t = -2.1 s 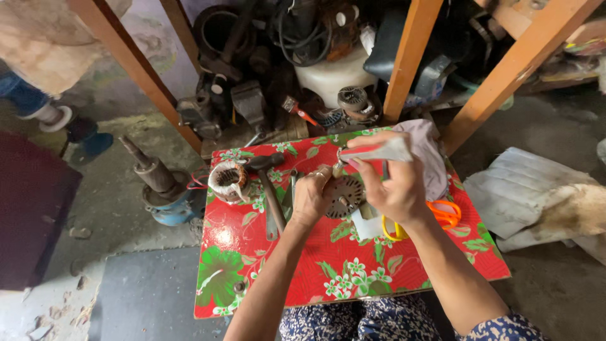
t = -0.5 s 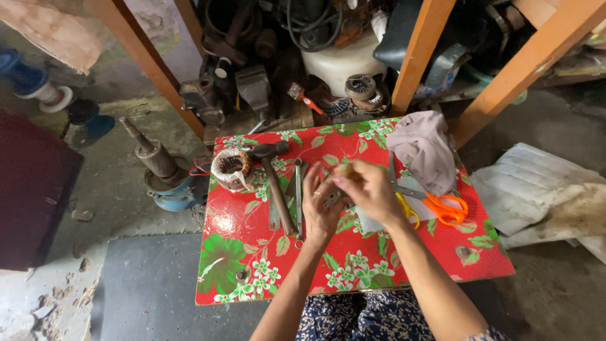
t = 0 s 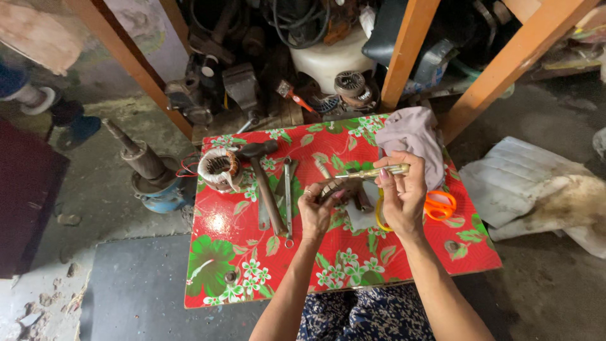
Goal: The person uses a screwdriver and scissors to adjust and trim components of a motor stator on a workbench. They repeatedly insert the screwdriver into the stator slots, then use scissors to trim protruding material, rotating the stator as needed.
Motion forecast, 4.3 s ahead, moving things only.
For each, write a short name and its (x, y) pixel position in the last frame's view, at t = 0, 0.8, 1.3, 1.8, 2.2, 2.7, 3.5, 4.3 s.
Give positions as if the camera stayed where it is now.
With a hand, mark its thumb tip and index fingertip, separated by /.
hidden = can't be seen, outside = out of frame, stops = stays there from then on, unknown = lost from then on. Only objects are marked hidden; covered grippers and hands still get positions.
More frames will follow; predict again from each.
screwdriver with translucent yellow handle: (375, 172) (366, 172) (364, 168) (362, 170) (362, 169) (343, 161) (335, 158) (340, 155)
left hand: (341, 194)/(335, 183) (340, 202)/(340, 184) (341, 200)/(340, 182) (341, 201)/(339, 183) (339, 201)/(338, 183) (333, 196)/(330, 190) (334, 197)/(327, 185) (325, 155)/(338, 154)
right hand: (384, 172)/(393, 156) (372, 165)/(375, 144) (367, 161)/(369, 140) (365, 162)/(369, 141) (367, 159)/(372, 140) (345, 152)/(348, 133) (335, 146)/(337, 125) (340, 143)/(339, 120)

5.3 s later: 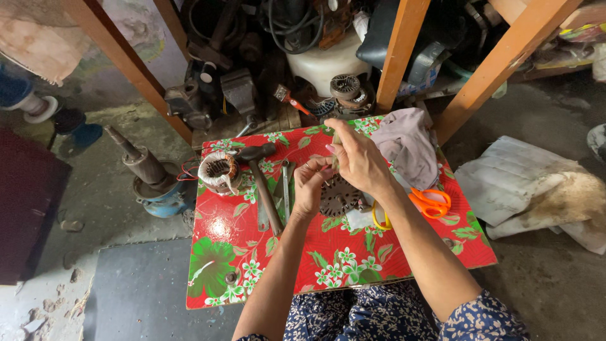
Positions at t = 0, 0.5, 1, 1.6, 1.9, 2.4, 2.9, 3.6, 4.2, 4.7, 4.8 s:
red and silver metal tool: hidden hidden hidden (370, 190) (391, 130) (347, 61) (342, 80) (351, 106) (357, 174) hidden hidden
left hand: (330, 171)/(335, 163) (342, 169)/(338, 165) (338, 166)/(334, 165) (335, 164)/(331, 165) (337, 165)/(333, 165) (337, 166)/(333, 165) (339, 166)/(335, 166) (336, 164)/(331, 165) (337, 168)/(335, 166) (342, 194)/(319, 175) (339, 192)/(331, 181)
right hand: (333, 146)/(328, 121) (338, 146)/(332, 122) (375, 188)/(378, 179) (373, 207)/(378, 210) (375, 154)/(373, 150) (327, 99)/(337, 88) (332, 112)/(339, 101) (334, 127)/(340, 118) (364, 172)/(363, 167) (331, 158)/(332, 151) (334, 161)/(335, 157)

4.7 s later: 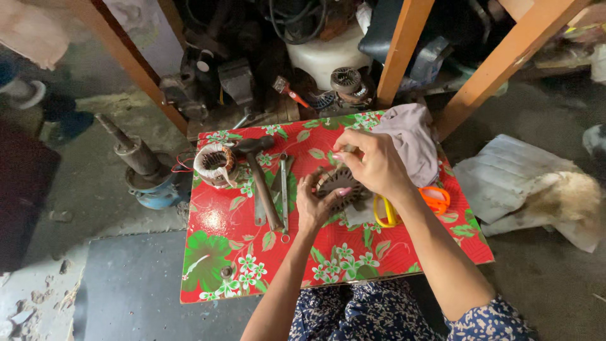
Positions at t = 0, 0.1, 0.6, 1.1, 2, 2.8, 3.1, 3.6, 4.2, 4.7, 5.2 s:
screwdriver with translucent yellow handle: (347, 152) (346, 158) (343, 183) (383, 198) (376, 192) (366, 190) (366, 191) (373, 201) stops
left hand: (344, 191)/(321, 171) (341, 189)/(333, 177) (340, 194)/(340, 188) (346, 203)/(347, 196) (344, 203)/(346, 195) (344, 203)/(346, 195) (344, 203)/(346, 195) (347, 202)/(346, 194) (339, 201)/(335, 186) stops
right hand: (337, 154)/(338, 148) (340, 158)/(341, 154) (350, 183)/(350, 184) (386, 203)/(389, 194) (378, 194)/(381, 183) (369, 193)/(372, 181) (366, 194)/(370, 185) (374, 205)/(375, 196) (380, 211)/(379, 199) (377, 213)/(376, 201) (373, 210)/(372, 198)

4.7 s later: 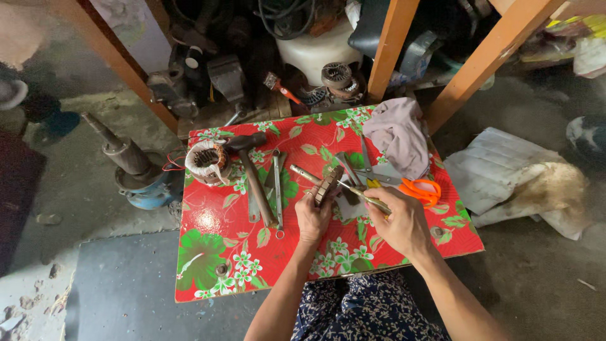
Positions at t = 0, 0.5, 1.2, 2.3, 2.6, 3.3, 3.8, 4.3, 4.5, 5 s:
screwdriver with translucent yellow handle: (365, 197) (363, 194) (342, 204) (329, 202) (330, 202) (329, 197) (329, 195) (331, 194) (335, 196) (329, 192)
right hand: (370, 204)/(368, 192) (365, 201)/(364, 189) (347, 213)/(349, 200) (329, 218)/(331, 201) (332, 216)/(333, 200) (330, 211)/(332, 194) (331, 209)/(333, 192) (333, 207)/(332, 191) stops

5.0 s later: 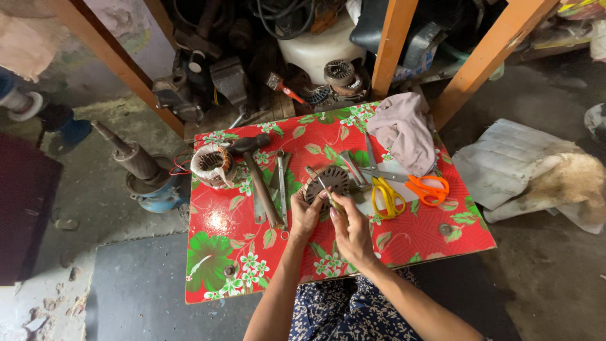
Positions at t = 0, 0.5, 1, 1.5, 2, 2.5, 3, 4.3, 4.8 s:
right hand: (333, 209)/(333, 195) (332, 209)/(332, 194) (331, 209)/(331, 193) (338, 207)/(335, 193) (335, 208)/(333, 194) (336, 209)/(334, 194) (336, 208)/(334, 194) (339, 208)/(344, 203) (341, 210)/(345, 203)

